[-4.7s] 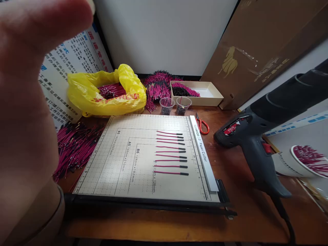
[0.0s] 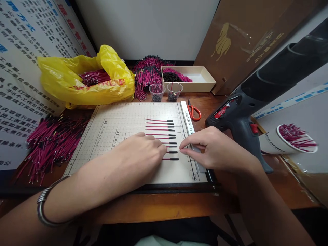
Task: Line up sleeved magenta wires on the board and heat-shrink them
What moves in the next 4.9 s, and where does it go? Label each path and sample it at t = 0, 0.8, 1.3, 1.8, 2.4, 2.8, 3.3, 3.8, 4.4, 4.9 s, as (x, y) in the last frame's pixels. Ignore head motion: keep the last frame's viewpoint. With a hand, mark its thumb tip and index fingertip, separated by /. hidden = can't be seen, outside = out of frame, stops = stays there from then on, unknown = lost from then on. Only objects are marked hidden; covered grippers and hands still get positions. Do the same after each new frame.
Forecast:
left hand: (156, 156)/(157, 160) (181, 122)/(163, 125) (181, 146)/(177, 148) (168, 157)/(169, 156) (170, 158)/(168, 160) (170, 159)/(167, 160) (169, 159)/(166, 160) (168, 149)/(167, 150) (169, 146)/(168, 146) (170, 147)/(167, 148)
right hand: (181, 148)/(179, 152) (189, 155)/(188, 148) (197, 189)/(189, 160) (193, 183)/(184, 162) (193, 183)/(182, 161) (192, 182)/(180, 161) (194, 184)/(183, 161) (190, 169)/(182, 156) (187, 168)/(180, 148) (186, 168)/(180, 148)

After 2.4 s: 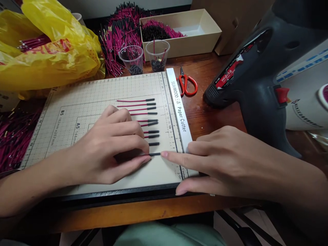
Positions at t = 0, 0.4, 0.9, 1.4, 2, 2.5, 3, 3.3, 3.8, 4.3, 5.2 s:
left hand: (148, 152)/(146, 155) (148, 154)/(146, 155) (147, 154)/(145, 154) (144, 140)/(145, 142) (147, 136)/(147, 136) (148, 138)/(146, 138) (147, 129)/(147, 132) (148, 130)/(146, 132) (149, 130)/(146, 132) (149, 129)/(147, 132) (148, 123)/(146, 129)
right hand: (176, 187)/(166, 154) (176, 187)/(165, 154) (177, 190)/(168, 154) (174, 168)/(167, 147) (169, 166)/(164, 137) (170, 164)/(165, 136) (167, 162)/(164, 132) (168, 163)/(164, 132) (167, 163)/(164, 132) (167, 163)/(165, 132) (165, 154)/(163, 126)

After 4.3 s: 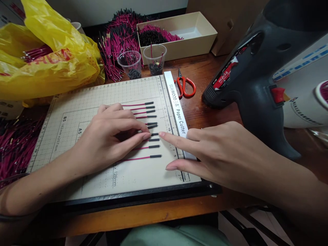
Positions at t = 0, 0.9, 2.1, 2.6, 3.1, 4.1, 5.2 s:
left hand: (148, 132)/(147, 135) (147, 127)/(146, 132) (147, 118)/(146, 123) (147, 119)/(147, 125) (147, 118)/(146, 124) (146, 112)/(144, 118) (148, 115)/(144, 119)
right hand: (167, 166)/(165, 135) (164, 156)/(162, 129) (163, 148)/(159, 122) (164, 152)/(159, 124) (164, 152)/(160, 123) (161, 149)/(162, 121) (163, 147)/(161, 119)

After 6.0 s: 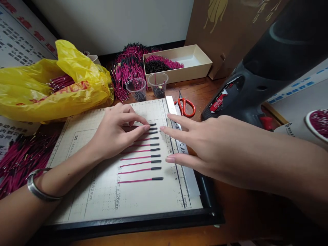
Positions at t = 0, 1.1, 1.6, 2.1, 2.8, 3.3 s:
left hand: (149, 124)/(146, 127) (151, 126)/(147, 130) (149, 122)/(146, 122) (149, 122)/(145, 125) (150, 122)/(146, 125) (142, 116)/(140, 120)
right hand: (167, 155)/(162, 129) (166, 154)/(161, 132) (163, 149)/(157, 125) (163, 146)/(157, 124) (163, 151)/(159, 124) (262, 133)/(263, 111)

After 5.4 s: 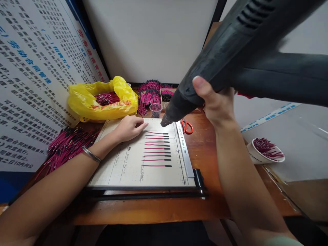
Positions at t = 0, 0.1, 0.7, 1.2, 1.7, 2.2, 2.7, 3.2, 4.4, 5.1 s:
dark gray heat gun: hidden (224, 60) (228, 58) (231, 58) (232, 57) (232, 59) (230, 60) (229, 60) (223, 63) (225, 66)
left hand: (148, 124)/(140, 131) (149, 125)/(140, 131) (150, 127)/(135, 132) (149, 127)/(135, 132) (146, 126)/(134, 132) (145, 127)/(134, 130) (149, 128)/(141, 130) (150, 128)/(138, 131) (147, 134)/(129, 134) (146, 145)/(127, 139)

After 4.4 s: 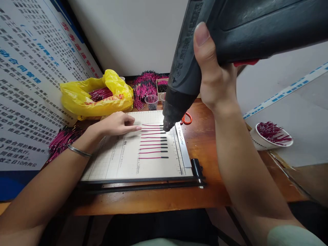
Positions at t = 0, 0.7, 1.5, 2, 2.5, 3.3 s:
dark gray heat gun: (210, 29) (211, 30) (192, 42) (195, 44) hidden hidden
left hand: (142, 127)/(124, 128) (142, 138)/(122, 133) (143, 138)/(122, 135) stops
right hand: (187, 31)/(186, 24) (191, 27)/(184, 14) (177, 42)/(153, 52) (178, 39)/(161, 37) unknown

